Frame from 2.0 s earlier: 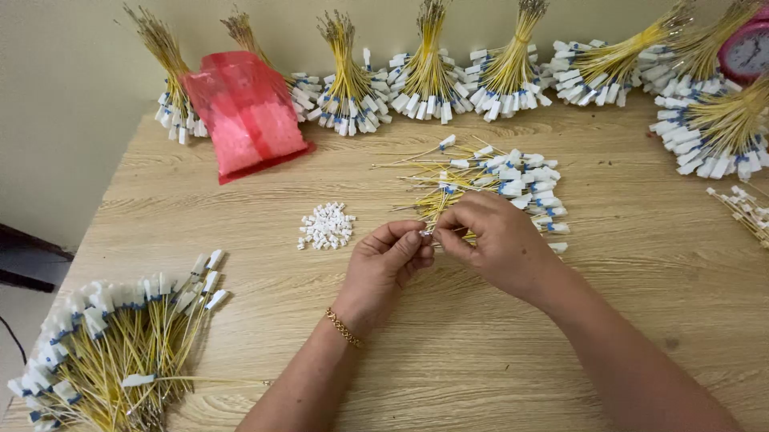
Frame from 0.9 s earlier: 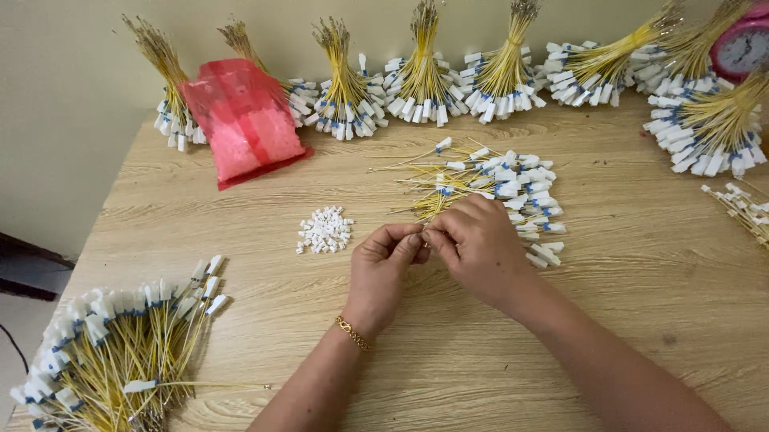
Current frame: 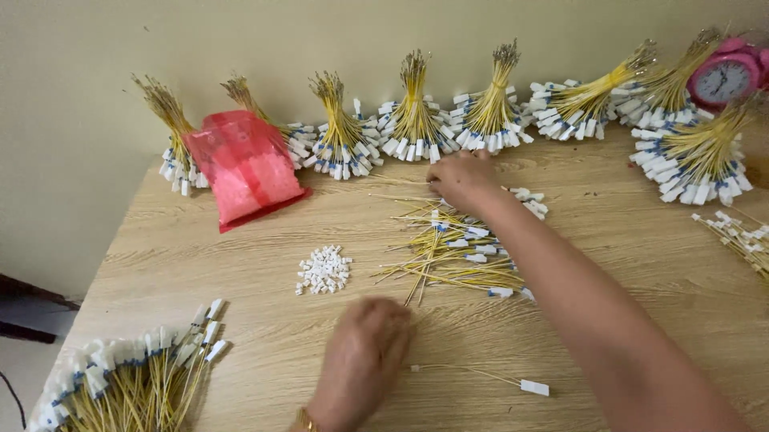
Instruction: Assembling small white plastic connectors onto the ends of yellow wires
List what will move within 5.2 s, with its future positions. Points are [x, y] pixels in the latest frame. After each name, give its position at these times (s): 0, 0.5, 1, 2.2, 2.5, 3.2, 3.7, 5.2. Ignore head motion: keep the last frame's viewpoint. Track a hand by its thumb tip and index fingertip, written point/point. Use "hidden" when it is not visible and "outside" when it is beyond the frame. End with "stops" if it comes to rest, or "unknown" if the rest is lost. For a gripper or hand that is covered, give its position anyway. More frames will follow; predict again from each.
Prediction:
yellow wire with white plug: [415, 182] [454, 249] [434, 286] [448, 277] [461, 293] stops
left hand: [408, 327]/[409, 315] [440, 253]/[439, 250] [424, 286]/[426, 284] [353, 260]/[350, 256] [401, 272]/[402, 262] [415, 284]/[423, 274] [422, 288]/[428, 273] [422, 291]/[427, 282]
right hand: [426, 185]/[431, 191] [466, 248]/[468, 252] [438, 278]/[435, 286] [432, 276]/[429, 280] [440, 293]/[440, 297] [444, 290]/[448, 293] [445, 289]/[448, 292] [436, 291]/[446, 300]

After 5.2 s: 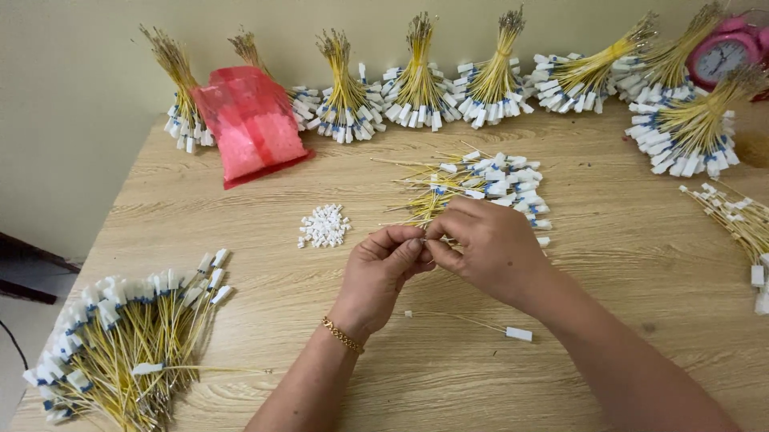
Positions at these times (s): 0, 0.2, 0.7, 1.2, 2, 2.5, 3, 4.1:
right hand: [429, 236]/[438, 244] [426, 236]/[424, 236] [430, 238]/[436, 236] [438, 231]/[441, 238] [439, 232]/[443, 241] [434, 237]/[445, 234] [443, 245]/[443, 243] [439, 244]/[441, 247]

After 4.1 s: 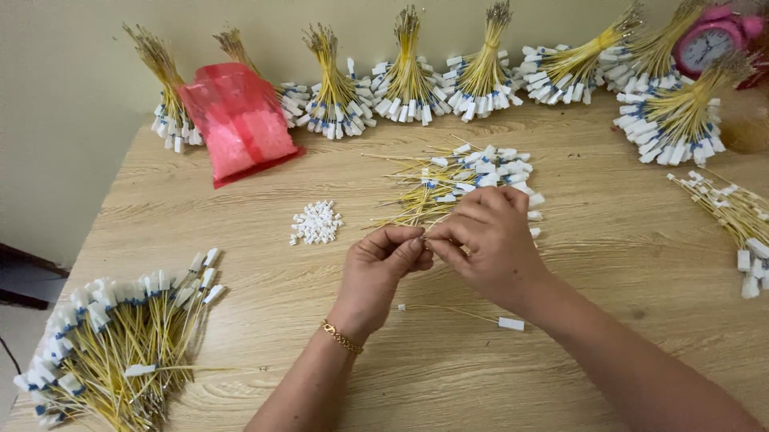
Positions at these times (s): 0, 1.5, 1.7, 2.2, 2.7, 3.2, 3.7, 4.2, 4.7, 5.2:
yellow wire with white plug: [457, 241] [470, 310] stops
yellow wire with white plug: hidden [462, 252] [437, 256] [456, 231] [441, 238] [443, 240] [453, 233] [449, 232] [454, 237] [449, 242]
small white plastic connector: [423, 239] [406, 299] stops
small white plastic connector: hidden hidden hidden hidden hidden hidden [398, 220] [411, 232] [414, 234] [416, 238]
left hand: [416, 242]/[420, 234] [406, 252]/[407, 260] [424, 261]/[423, 260] [326, 234]/[305, 224] [295, 245]/[290, 244] [303, 238]/[292, 235] [400, 227]/[399, 211] [407, 236]/[410, 227] [403, 236]/[415, 228] [409, 237]/[418, 233]
right hand: [430, 236]/[432, 238] [501, 254]/[492, 239] [435, 257]/[434, 262] [441, 229]/[439, 229] [426, 241]/[419, 240] [427, 244]/[423, 242] [429, 234]/[429, 237] [427, 227]/[431, 237] [431, 226]/[433, 234] [427, 233]/[429, 242]

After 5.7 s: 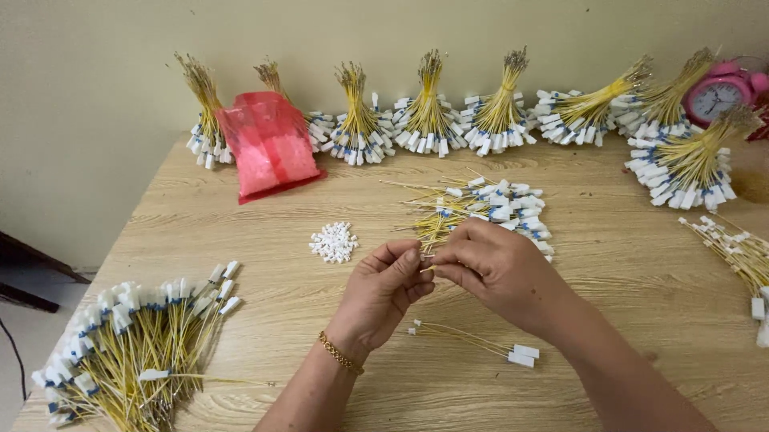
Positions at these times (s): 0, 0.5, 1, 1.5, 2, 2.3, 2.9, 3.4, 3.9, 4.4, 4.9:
yellow wire with white plug: [451, 264] [462, 262] [460, 267] [457, 263] [460, 265] [471, 322] stops
yellow wire with white plug: hidden hidden hidden hidden hidden [479, 268] [479, 267] [469, 274] [440, 282] [429, 293] [428, 299]
small white plastic connector: [423, 257] [424, 258] [429, 261] [425, 258] [427, 266] [423, 279] [416, 307] [410, 330] stops
left hand: [412, 255]/[418, 248] [414, 259]/[419, 246] [418, 259]/[421, 251] [417, 255]/[418, 248] [419, 275]/[422, 265] [416, 326]/[425, 325] [473, 275]/[471, 248] [413, 281]/[419, 289] [431, 285]/[431, 287] [416, 301]/[412, 301] [412, 308]/[414, 310]
right hand: [437, 261]/[435, 263] [445, 253]/[448, 264] [443, 254]/[447, 263] [435, 255]/[444, 264] [472, 250]/[470, 248] [514, 279]/[518, 268] [512, 276]/[514, 272] [522, 280]/[526, 281] [440, 276]/[435, 283] [427, 293]/[424, 300] [425, 294]/[425, 300]

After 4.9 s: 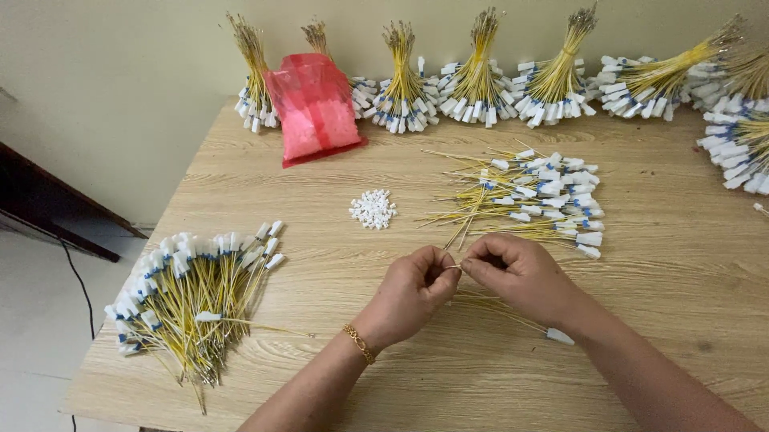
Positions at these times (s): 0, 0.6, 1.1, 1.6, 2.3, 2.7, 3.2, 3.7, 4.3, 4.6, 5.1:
yellow wire with white plug: [469, 266] [487, 234] [483, 228] [497, 220] [498, 223] [497, 225] [495, 230] [492, 230] [486, 230] [493, 226] [496, 231]
small white plastic connector: hidden hidden hidden [454, 210] [459, 217] [460, 218] [459, 221] [464, 222] [455, 218] [457, 219] [463, 222]
left hand: [452, 275]/[453, 276] [385, 230]/[385, 228] [392, 214]/[392, 211] [444, 210]/[454, 202] [448, 216]/[459, 208] [449, 217]/[459, 209] [447, 221]/[459, 214] [452, 222]/[464, 214] [444, 220]/[455, 212] [448, 220]/[458, 212] [451, 224]/[463, 216]
right hand: [467, 262]/[465, 267] [473, 235]/[469, 235] [472, 231]/[465, 230] [481, 215]/[478, 215] [481, 214]/[480, 219] [483, 214]/[484, 222] [483, 215]/[486, 223] [481, 222]/[482, 228] [474, 226]/[473, 229] [481, 215]/[484, 224] [488, 215]/[491, 229]

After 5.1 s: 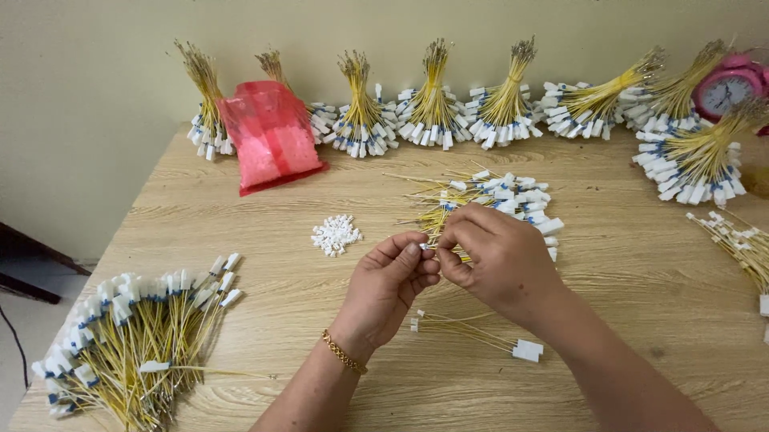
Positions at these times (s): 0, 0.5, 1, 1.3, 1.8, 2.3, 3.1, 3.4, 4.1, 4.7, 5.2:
yellow wire with white plug: [458, 251] [467, 254] [471, 311] [476, 308] stops
yellow wire with white plug: hidden hidden [492, 254] [491, 261] [510, 262] [516, 267] [479, 241] [471, 230] [462, 242] [449, 232] [454, 223]
small white plastic connector: [424, 246] [426, 257] [421, 312] hidden hidden hidden [416, 313] stops
left hand: [413, 248]/[424, 239] [418, 257]/[427, 251] [415, 306]/[423, 301] [452, 278]/[458, 267] [498, 262]/[501, 255] [504, 268]/[508, 259] [465, 255]/[468, 252] [413, 243]/[414, 254] [376, 243]/[375, 229] [361, 231]/[361, 232] [411, 219]/[412, 205]
right hand: [447, 239]/[450, 252] [487, 228]/[480, 221] [534, 258]/[539, 244] [532, 262]/[531, 259] [529, 281]/[528, 259] [526, 289]/[527, 273] [494, 244]/[485, 239] [536, 224]/[527, 216] [450, 245]/[447, 249] [430, 236]/[433, 243] [434, 219]/[437, 225]

